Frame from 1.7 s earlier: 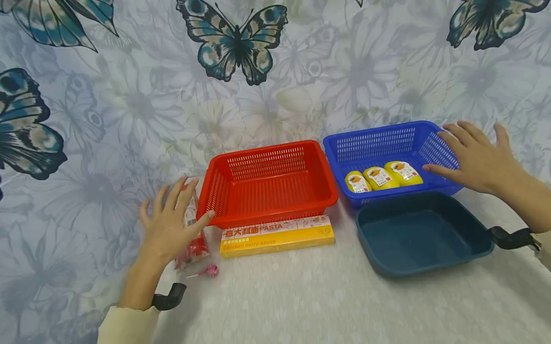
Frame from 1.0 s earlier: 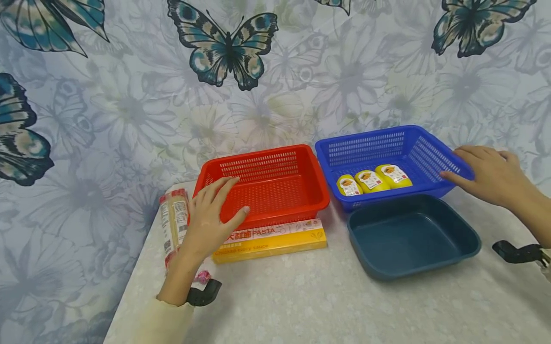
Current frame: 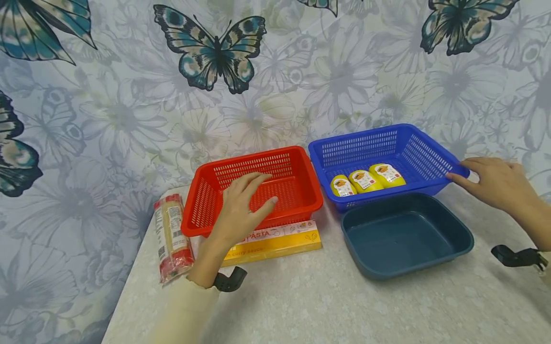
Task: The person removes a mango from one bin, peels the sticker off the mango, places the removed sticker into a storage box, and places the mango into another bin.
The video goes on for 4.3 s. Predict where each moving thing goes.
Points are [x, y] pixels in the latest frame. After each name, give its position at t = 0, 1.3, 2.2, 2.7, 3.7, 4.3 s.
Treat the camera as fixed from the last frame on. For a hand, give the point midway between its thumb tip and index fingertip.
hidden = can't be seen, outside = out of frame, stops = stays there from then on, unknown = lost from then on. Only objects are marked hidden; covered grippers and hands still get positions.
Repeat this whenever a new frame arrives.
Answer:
left hand: [267, 188] [325, 162] [346, 152] [369, 150] [377, 152] [374, 167]

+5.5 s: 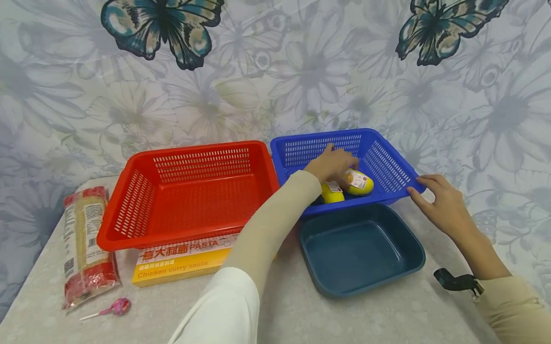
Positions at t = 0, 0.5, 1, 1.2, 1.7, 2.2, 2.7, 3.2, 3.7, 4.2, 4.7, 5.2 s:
yellow mango: [357, 183] [356, 174] [359, 169] [361, 170] [356, 171] [362, 193] [348, 204] [333, 216] [310, 234] [288, 258] [278, 277] [267, 293]
white fruit label sticker: [356, 179] [355, 168] [359, 166] [361, 166] [356, 166] [363, 187] [347, 196] [330, 208] [307, 226] [285, 250] [277, 268] [266, 284]
left hand: [347, 177] [343, 172] [343, 171] [345, 169] [339, 170] [343, 188] [327, 199] [310, 212] [287, 229] [268, 255] [258, 272] [250, 288]

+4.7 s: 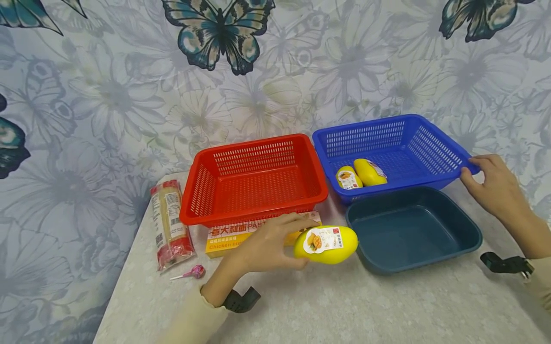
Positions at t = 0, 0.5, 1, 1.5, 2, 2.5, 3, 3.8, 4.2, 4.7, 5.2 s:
yellow mango: [326, 245] [316, 260] [310, 272] [304, 293] stops
white fruit label sticker: [324, 240] [315, 256] [308, 267] [304, 287] stops
left hand: [307, 244] [300, 258] [294, 270] [287, 283] [284, 273] [283, 263] [287, 274] [291, 282] stops
right hand: [460, 165] [460, 166] [461, 165] [462, 164] [462, 164] [462, 163] [455, 161] [354, 207] [334, 231] [311, 254] [299, 269]

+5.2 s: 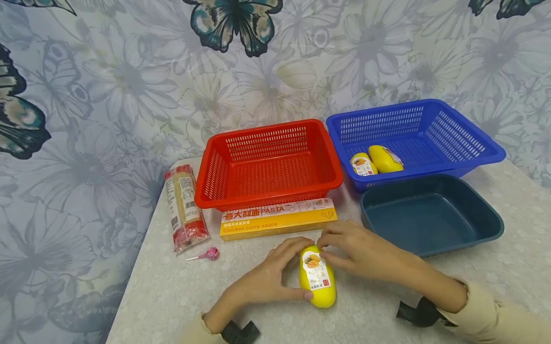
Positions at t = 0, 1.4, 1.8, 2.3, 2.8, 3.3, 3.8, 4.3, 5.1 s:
white fruit label sticker: [317, 270] [317, 271] [318, 274] [319, 275] [321, 278] [332, 255] [360, 225] [376, 212] [393, 207]
right hand: [313, 256] [317, 258] [321, 263] [324, 268] [326, 276] [339, 249] [370, 224] [387, 211] [397, 203]

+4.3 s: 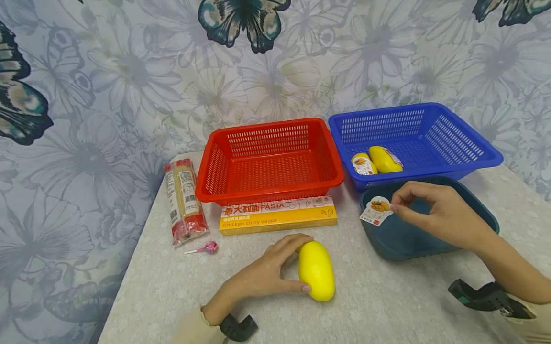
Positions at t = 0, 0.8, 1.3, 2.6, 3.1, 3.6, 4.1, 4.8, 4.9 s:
white fruit label sticker: [377, 210] [393, 206] [387, 195] [386, 233] stops
right hand: [387, 210] [398, 202] [397, 202] [373, 183] [349, 178] [333, 180] [328, 183] stops

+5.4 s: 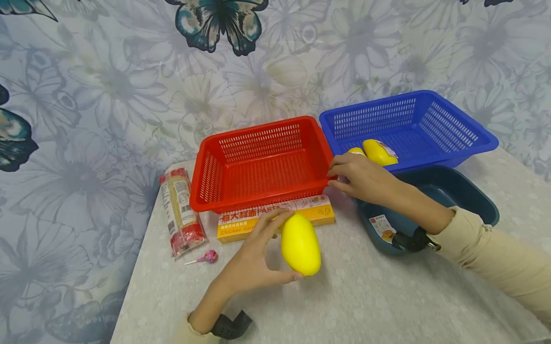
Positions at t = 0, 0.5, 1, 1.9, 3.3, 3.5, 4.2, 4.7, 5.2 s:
yellow mango: [300, 245] [281, 192] [284, 159] [292, 145] [299, 174] [295, 176] [300, 173] [304, 170] [292, 173]
left hand: [290, 242] [271, 193] [275, 157] [286, 142] [296, 160] [294, 158] [282, 171] [286, 172] [264, 172]

